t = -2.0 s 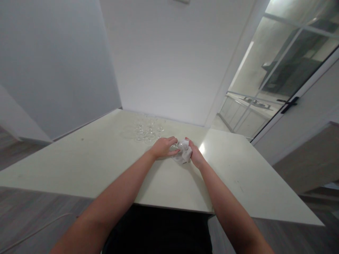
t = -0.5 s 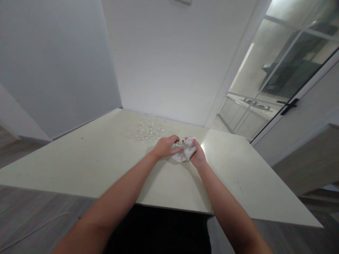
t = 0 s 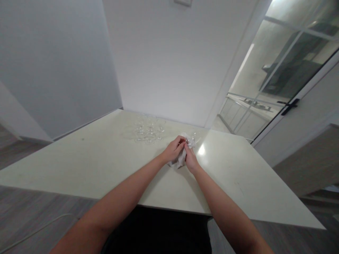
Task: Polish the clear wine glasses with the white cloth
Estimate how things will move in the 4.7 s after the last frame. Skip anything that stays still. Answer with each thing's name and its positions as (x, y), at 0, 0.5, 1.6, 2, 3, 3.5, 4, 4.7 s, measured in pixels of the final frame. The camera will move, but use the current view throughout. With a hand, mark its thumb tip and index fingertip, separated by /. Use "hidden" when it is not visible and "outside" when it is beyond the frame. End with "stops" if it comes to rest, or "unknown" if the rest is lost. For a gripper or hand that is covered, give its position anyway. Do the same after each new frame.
white cloth: (179, 157) (180, 158) (180, 169) (179, 166) (181, 162) stops
clear wine glass: (189, 143) (181, 144) (179, 148) stops
left hand: (185, 144)/(186, 143) (184, 143)/(179, 137) (181, 141)/(181, 136) (182, 141)/(181, 137) (180, 137)/(178, 135) (181, 138)/(179, 135) stops
right hand: (185, 144)/(182, 140) (180, 147)/(179, 148) (186, 143)/(177, 156) (186, 143)/(178, 153) (184, 145)/(182, 144) (183, 145)/(180, 144) stops

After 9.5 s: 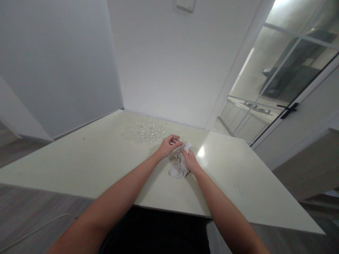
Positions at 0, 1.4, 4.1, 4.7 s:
clear wine glass: (177, 151) (177, 151) (208, 144) (208, 144)
left hand: (182, 143)/(180, 139) (182, 143)/(180, 139) (184, 133)/(180, 125) (166, 131)/(153, 121)
right hand: (181, 150)/(179, 146) (182, 149)/(179, 147) (176, 154)/(175, 153) (177, 154)/(176, 153)

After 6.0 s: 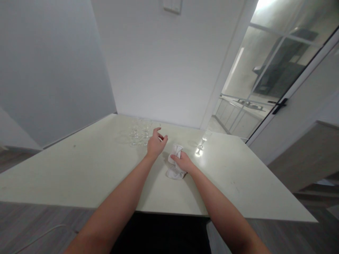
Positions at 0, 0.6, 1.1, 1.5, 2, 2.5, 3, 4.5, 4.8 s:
white cloth: (175, 164) (176, 165) (177, 161) (182, 151) (181, 155) (180, 159) (179, 162) (180, 163) (177, 161)
clear wine glass: (157, 130) (157, 133) (162, 133) (183, 143) (179, 151) (181, 152) (179, 152) (179, 151) (177, 149)
left hand: (167, 137)/(161, 129) (165, 139)/(154, 138) (166, 138)/(165, 138) (176, 150)/(175, 148) (175, 155)/(173, 152) (181, 159)/(177, 152) (180, 154)/(175, 153) (178, 152)/(174, 149) (174, 145)/(171, 151)
right hand: (172, 156)/(171, 156) (172, 156)/(171, 156) (185, 144)/(177, 148) (198, 142)/(185, 138) (182, 146)/(183, 142) unknown

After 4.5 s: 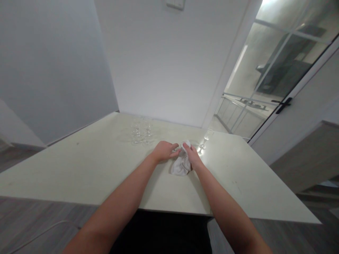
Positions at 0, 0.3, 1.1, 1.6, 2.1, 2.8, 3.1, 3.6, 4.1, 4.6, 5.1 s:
left hand: (180, 151)/(175, 148) (176, 144)/(172, 149) stops
right hand: (184, 144)/(182, 145) (179, 149)/(181, 141) stops

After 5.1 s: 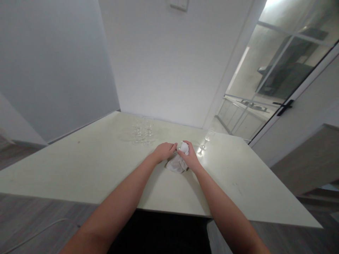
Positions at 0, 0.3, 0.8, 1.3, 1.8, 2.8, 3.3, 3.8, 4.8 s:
right hand: (179, 152)/(183, 142) (179, 152)/(183, 142) (179, 152)/(183, 143) (178, 152)/(183, 143) (178, 152)/(183, 143) (178, 152)/(182, 144) (179, 151)/(182, 142) (179, 151)/(183, 144) (190, 144)/(186, 142)

